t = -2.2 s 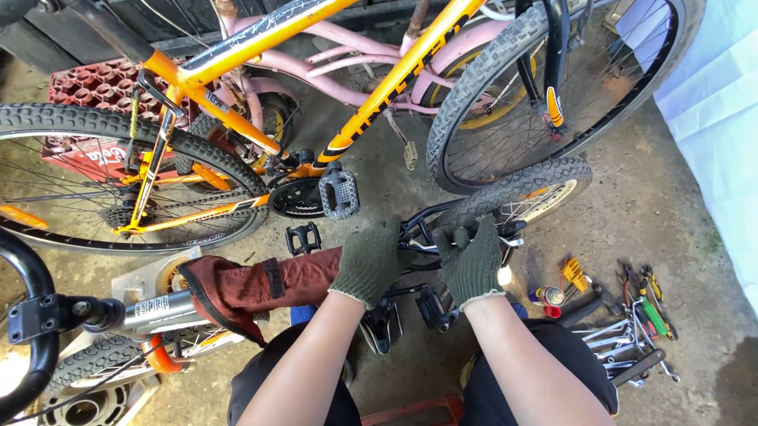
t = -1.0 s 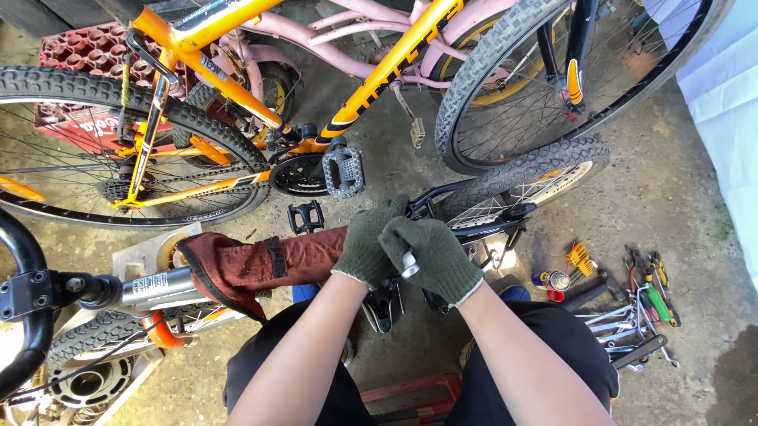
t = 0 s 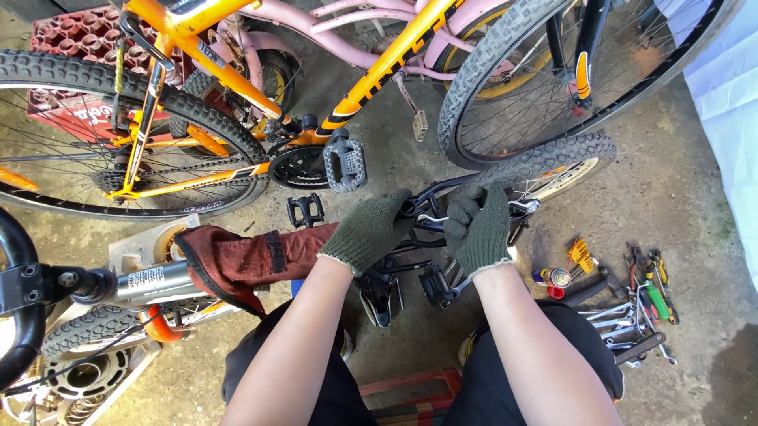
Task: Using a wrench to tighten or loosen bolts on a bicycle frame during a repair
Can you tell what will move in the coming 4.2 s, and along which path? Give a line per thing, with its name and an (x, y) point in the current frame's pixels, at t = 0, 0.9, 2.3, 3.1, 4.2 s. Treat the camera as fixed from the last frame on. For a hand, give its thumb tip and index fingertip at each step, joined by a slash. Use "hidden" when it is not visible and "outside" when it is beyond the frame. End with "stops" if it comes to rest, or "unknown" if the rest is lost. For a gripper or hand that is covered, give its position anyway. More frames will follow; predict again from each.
silver offset ring wrench: (476, 214) (473, 218) (435, 247) (476, 221) (467, 228)
right hand: (500, 188)/(481, 191) (502, 208)/(461, 209) (413, 220)/(418, 233) (460, 191)/(451, 233) (436, 207)/(438, 212)

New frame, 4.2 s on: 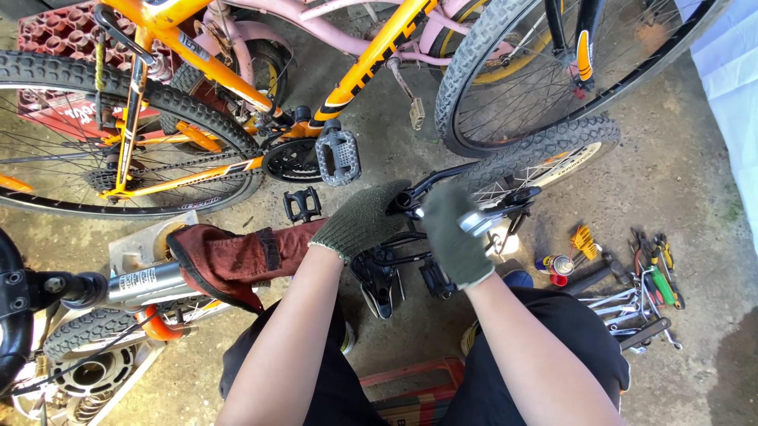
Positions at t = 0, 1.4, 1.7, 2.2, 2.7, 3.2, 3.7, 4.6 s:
silver offset ring wrench: (464, 220) (476, 201) (471, 203) (477, 201) (410, 255) (466, 206) (478, 197) (471, 203)
left hand: (402, 221)/(408, 184) (398, 210)/(405, 184) stops
right hand: (432, 199)/(434, 205) (491, 166)/(470, 182) (480, 170)/(456, 192) (490, 166)/(471, 179) (379, 238)/(390, 242) (448, 178)/(433, 199) (493, 164)/(473, 176) (453, 170)/(437, 197)

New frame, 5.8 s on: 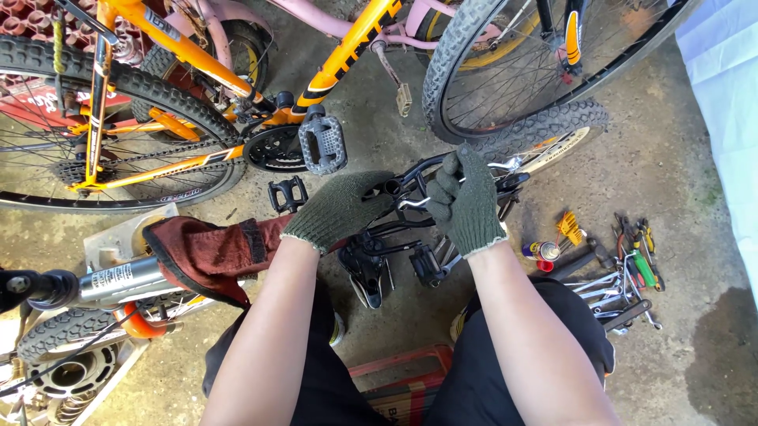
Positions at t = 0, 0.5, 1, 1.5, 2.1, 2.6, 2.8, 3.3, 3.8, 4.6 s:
silver offset ring wrench: (459, 185) (467, 186) (407, 239) (406, 237) (463, 188) (445, 209) (379, 253) (454, 193) (453, 182) (396, 252)
right hand: (471, 149)/(455, 167) (479, 151)/(462, 169) (375, 231)/(383, 228) (376, 224)/(387, 237) (483, 152)/(461, 165) (407, 195)/(408, 196) (356, 257)/(365, 248) (428, 165)/(416, 189) (458, 148)/(433, 165) (362, 246)/(373, 241)

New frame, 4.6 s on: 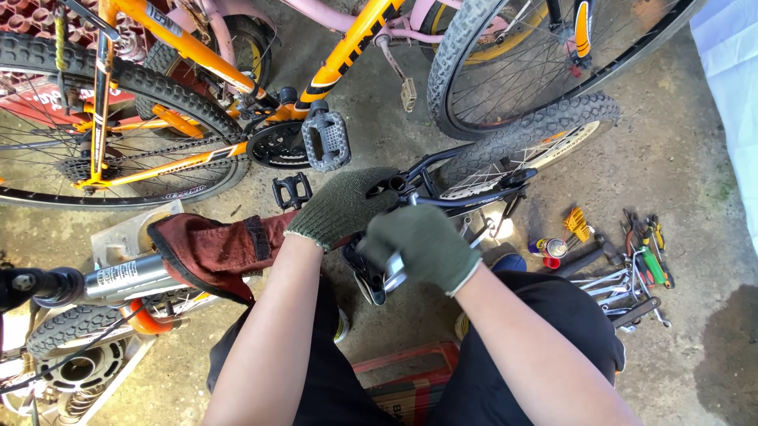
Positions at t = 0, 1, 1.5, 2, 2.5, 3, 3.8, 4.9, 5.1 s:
silver offset ring wrench: (400, 248) (466, 183) (464, 202) (396, 241) (398, 242) (388, 242) (471, 195) (464, 198) (429, 224)
right hand: (365, 242)/(377, 237) (486, 144)/(448, 162) (451, 168)/(425, 194) (366, 238)/(382, 235) (366, 233)/(384, 232) (368, 251)/(373, 239) (480, 156)/(452, 175) (451, 158)/(431, 192) (395, 201)/(398, 213)

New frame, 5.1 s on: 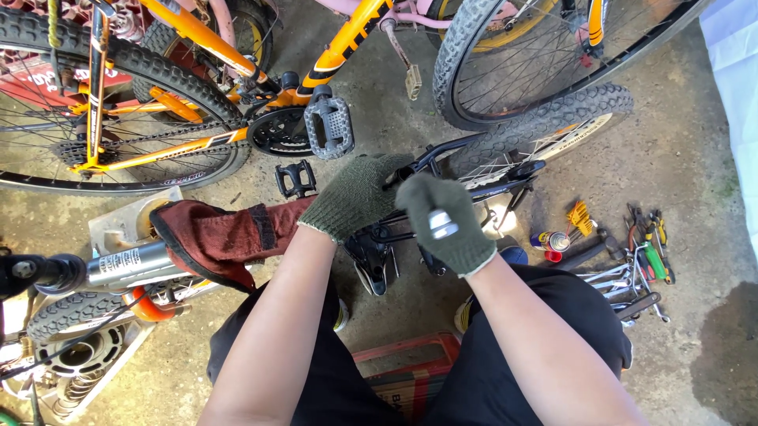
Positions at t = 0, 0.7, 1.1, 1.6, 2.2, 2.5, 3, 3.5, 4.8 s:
silver offset ring wrench: (436, 217) (394, 230) (396, 228) (392, 225) (394, 224) (422, 212) (479, 177) (480, 162) (447, 233)
right hand: (401, 193)/(404, 205) (377, 224)/(385, 210) (375, 242)/(371, 220) (379, 238)/(375, 217) (380, 233)/(390, 222) (416, 213)/(426, 215) (462, 180)/(469, 172) (444, 171)/(454, 131) (416, 195)/(419, 192)

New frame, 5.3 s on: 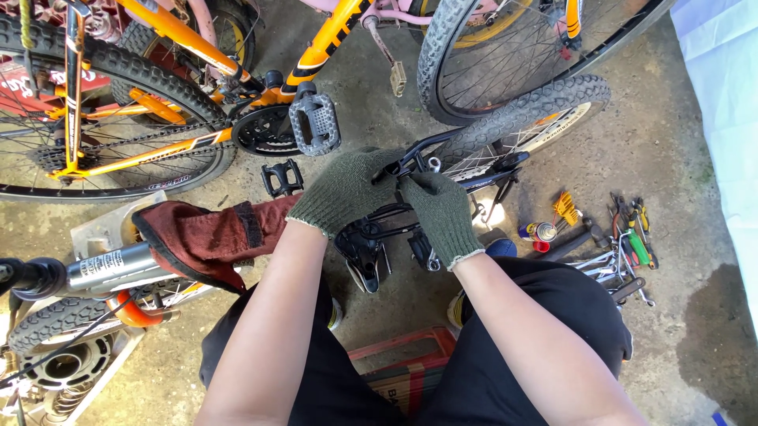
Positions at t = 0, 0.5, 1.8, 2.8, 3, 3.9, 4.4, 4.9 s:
silver offset ring wrench: (434, 214) (429, 218) (428, 219) (434, 221) (431, 212) (437, 167) (416, 183) (470, 156)
left hand: (393, 181)/(402, 156) (395, 180)/(403, 154) (394, 177)/(395, 149) (390, 152)/(391, 153) (393, 153)/(393, 153) (385, 158)/(426, 150) (391, 139)/(410, 155) (343, 142)/(382, 139)
right hand: (402, 182)/(408, 178) (408, 182)/(405, 180) (427, 183)/(423, 174) (442, 184)/(431, 176) (439, 182)/(428, 167) (422, 155)/(420, 128) (391, 178)/(393, 159) (458, 139)/(491, 120)

